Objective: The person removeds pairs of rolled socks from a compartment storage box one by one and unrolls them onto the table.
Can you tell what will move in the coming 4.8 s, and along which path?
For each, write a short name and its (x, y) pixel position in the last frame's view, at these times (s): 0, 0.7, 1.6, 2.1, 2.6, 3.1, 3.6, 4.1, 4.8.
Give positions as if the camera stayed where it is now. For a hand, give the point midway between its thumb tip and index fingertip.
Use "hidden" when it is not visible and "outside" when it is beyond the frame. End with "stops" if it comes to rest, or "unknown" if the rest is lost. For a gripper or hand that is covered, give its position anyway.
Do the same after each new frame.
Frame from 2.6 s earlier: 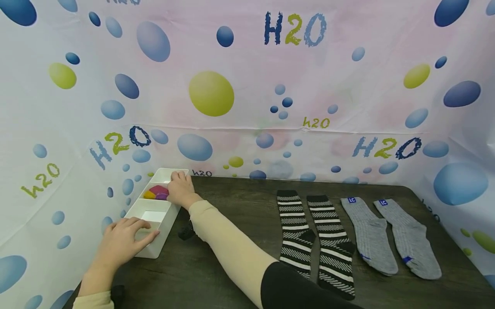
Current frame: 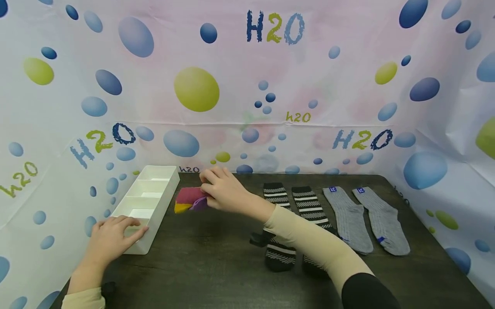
maroon sock with purple cuff and yellow toe: (191, 198) (205, 220) (217, 210) (217, 211) (217, 210) (217, 210) (219, 217) (218, 216) (223, 215)
left hand: (142, 228) (142, 228) (143, 227) (159, 224) (191, 219) (214, 231) (220, 242) stops
right hand: (204, 193) (218, 214) (226, 212) (224, 210) (220, 204) (220, 209) (222, 215) (217, 211) (219, 198)

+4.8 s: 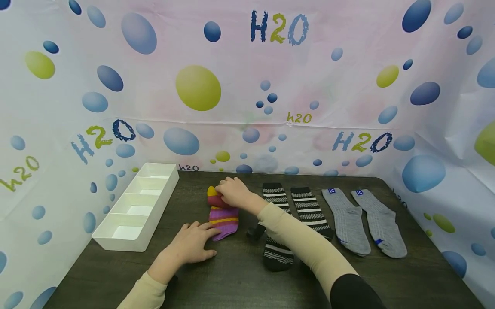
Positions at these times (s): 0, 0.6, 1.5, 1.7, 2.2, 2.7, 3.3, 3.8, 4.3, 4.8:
left hand: (218, 244) (217, 245) (213, 258) (212, 261) (211, 264) (212, 263) (212, 262) (211, 263) (211, 262) (215, 259)
right hand: (219, 197) (220, 199) (220, 187) (216, 186) (217, 193) (230, 181) (233, 188) (246, 176) (243, 180) (239, 187)

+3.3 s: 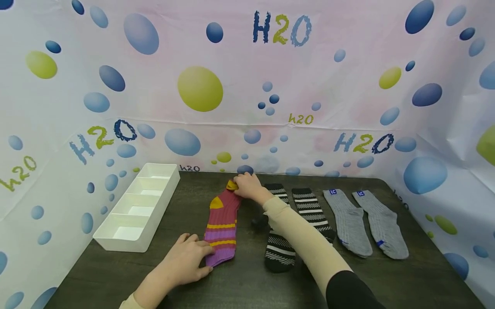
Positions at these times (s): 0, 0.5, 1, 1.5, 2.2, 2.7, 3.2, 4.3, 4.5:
maroon sock with purple cuff and yellow toe: (224, 218) (224, 215) (224, 216) (223, 217) (221, 214) (214, 211) (217, 208) (219, 217) (220, 217)
left hand: (213, 263) (213, 264) (213, 263) (216, 260) (204, 260) (190, 249) (186, 233) (201, 203) (206, 202)
right hand: (234, 188) (247, 177) (244, 181) (240, 188) (243, 192) (247, 201) (247, 214) (241, 256) (239, 263)

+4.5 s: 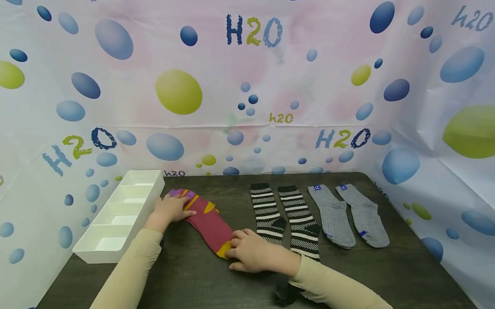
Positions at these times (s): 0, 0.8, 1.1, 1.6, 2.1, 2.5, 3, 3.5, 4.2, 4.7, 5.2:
maroon sock with purple cuff and yellow toe: (206, 220) (214, 223) (222, 223) (225, 224) (227, 224) (228, 224) (227, 222) (227, 218) (210, 221) (195, 226) (193, 228)
left hand: (191, 206) (213, 202) (223, 203) (228, 202) (231, 201) (224, 191) (224, 191) (224, 185) (207, 184) (193, 193) (193, 198)
right hand: (226, 264) (215, 289) (212, 283) (216, 285) (216, 286) (219, 286) (222, 283) (221, 278) (205, 284) (185, 294) (182, 293)

